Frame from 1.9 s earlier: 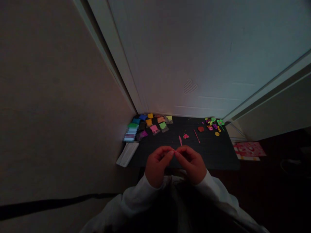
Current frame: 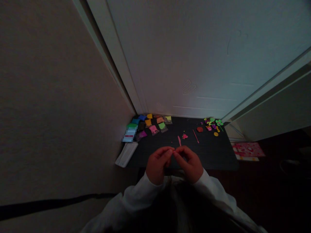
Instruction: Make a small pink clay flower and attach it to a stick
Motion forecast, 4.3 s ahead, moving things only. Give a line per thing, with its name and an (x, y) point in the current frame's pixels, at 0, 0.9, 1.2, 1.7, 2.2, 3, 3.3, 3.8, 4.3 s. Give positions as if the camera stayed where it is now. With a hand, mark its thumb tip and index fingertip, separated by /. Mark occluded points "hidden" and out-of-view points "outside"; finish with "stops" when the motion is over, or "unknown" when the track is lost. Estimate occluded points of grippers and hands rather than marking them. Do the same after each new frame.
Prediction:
small round pink clay petal: (173, 151) (177, 151) (179, 151) (179, 150) (178, 149) (179, 148) (179, 147) (176, 154) (180, 157)
left hand: (171, 152)/(173, 150) (173, 152)/(174, 150) (175, 153)/(176, 151) (177, 153)/(177, 151) (177, 151)/(177, 150) (173, 147)/(176, 147) (177, 147)/(177, 146) (174, 154)/(175, 153) (176, 154)/(177, 154)
right hand: (176, 154)/(175, 155) (180, 152)/(179, 155) (181, 151)/(181, 153) (181, 151)/(181, 153) (181, 150)/(179, 151) (183, 146)/(182, 150) (181, 148)/(180, 151) (178, 154)/(177, 158) (182, 156)/(181, 160)

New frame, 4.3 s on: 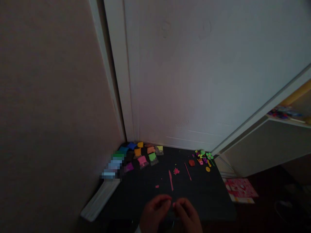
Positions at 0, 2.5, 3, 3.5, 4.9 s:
small round pink clay petal: (174, 205) (170, 197) (165, 193) (163, 186) hidden
right hand: (177, 203)/(175, 209) (171, 196)/(171, 196) (166, 194)/(166, 193) (165, 186)/(164, 185) (165, 190)/(165, 190)

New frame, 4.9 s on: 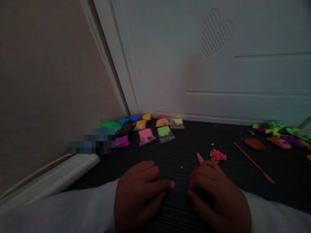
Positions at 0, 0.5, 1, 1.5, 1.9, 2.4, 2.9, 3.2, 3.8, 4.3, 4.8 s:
two-lobed pink clay piece: (172, 184) (171, 187) (170, 187) (171, 186) (171, 189) (179, 209) (180, 209) (180, 208) (181, 210) stops
small round pink clay petal: hidden hidden hidden hidden (189, 189) (189, 197) hidden hidden hidden (189, 205) (190, 201)
left hand: (162, 193)/(172, 189) (163, 198)/(173, 192) (163, 188)/(170, 183) (165, 189)/(171, 185) (167, 191)/(171, 188) (171, 217)/(178, 216) (183, 228)/(179, 210) (178, 213)/(181, 210) (173, 219)/(177, 215) (174, 210)/(178, 216) (171, 209)/(182, 212)
right hand: (193, 194)/(193, 196) (193, 197)/(193, 198) (193, 200)/(193, 208) (195, 200)/(194, 205) (198, 189)/(196, 191) (197, 196)/(196, 201) (198, 199)/(197, 205) (198, 200)/(197, 204) (199, 201)/(197, 207) (196, 205)/(196, 209) (195, 200)/(193, 203)

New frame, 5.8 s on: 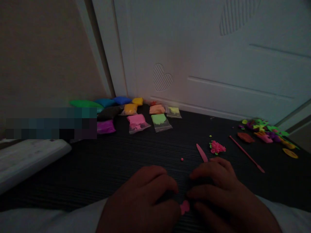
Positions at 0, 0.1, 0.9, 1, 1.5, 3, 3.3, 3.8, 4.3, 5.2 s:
two-lobed pink clay piece: (184, 207) (184, 209) (189, 205) (189, 205) (189, 206) (189, 211) stops
left hand: (176, 207)/(177, 214) (176, 207)/(178, 215) (173, 210)/(186, 200) (173, 211)/(187, 196) (172, 217)/(186, 201) (173, 217)/(193, 206) (173, 221)/(192, 210) (175, 221)/(191, 213) (175, 220)/(190, 212) (175, 218)/(189, 210)
right hand: (198, 202)/(191, 200) (197, 203)/(189, 199) (205, 197)/(197, 201) (202, 202)/(197, 205) (204, 208)/(199, 211) (215, 202)/(200, 199) (214, 203)/(199, 199) (213, 200)/(199, 198) (213, 202)/(199, 199) (210, 201)/(198, 198)

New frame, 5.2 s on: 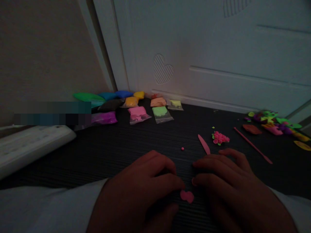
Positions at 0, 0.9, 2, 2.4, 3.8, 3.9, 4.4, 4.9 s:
small round pink clay petal: (194, 182) (199, 187) (198, 187) (198, 185) (198, 183) (198, 183) hidden hidden
left hand: (172, 201)/(187, 195) (170, 201)/(189, 192) (181, 200)/(190, 195) (178, 199)/(189, 196) (179, 199)/(188, 200) stops
right hand: (210, 186)/(197, 184) (204, 194)/(203, 192) (207, 190)/(201, 189) (204, 191)/(198, 190) (210, 191)/(201, 192) (211, 191)/(203, 193) (212, 196)/(197, 188) (208, 195)/(194, 185)

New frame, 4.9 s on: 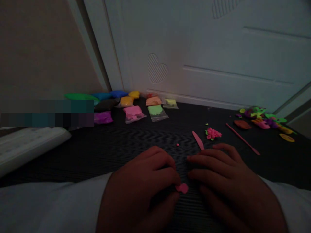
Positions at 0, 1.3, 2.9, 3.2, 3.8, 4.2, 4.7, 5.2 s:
two-lobed pink clay piece: (182, 188) (181, 188) outside outside outside (198, 226) (196, 216) (195, 206)
left hand: (174, 192)/(181, 192) (177, 189)/(187, 191) outside (198, 232)/(192, 232) outside (197, 231)/(193, 230) (196, 228)/(196, 228) (197, 221)/(198, 220)
right hand: (201, 185)/(188, 177) (202, 193)/(201, 198) outside (211, 219)/(221, 228) outside/(219, 231) outside/(216, 226) (202, 218)/(202, 215) (203, 204)/(204, 207)

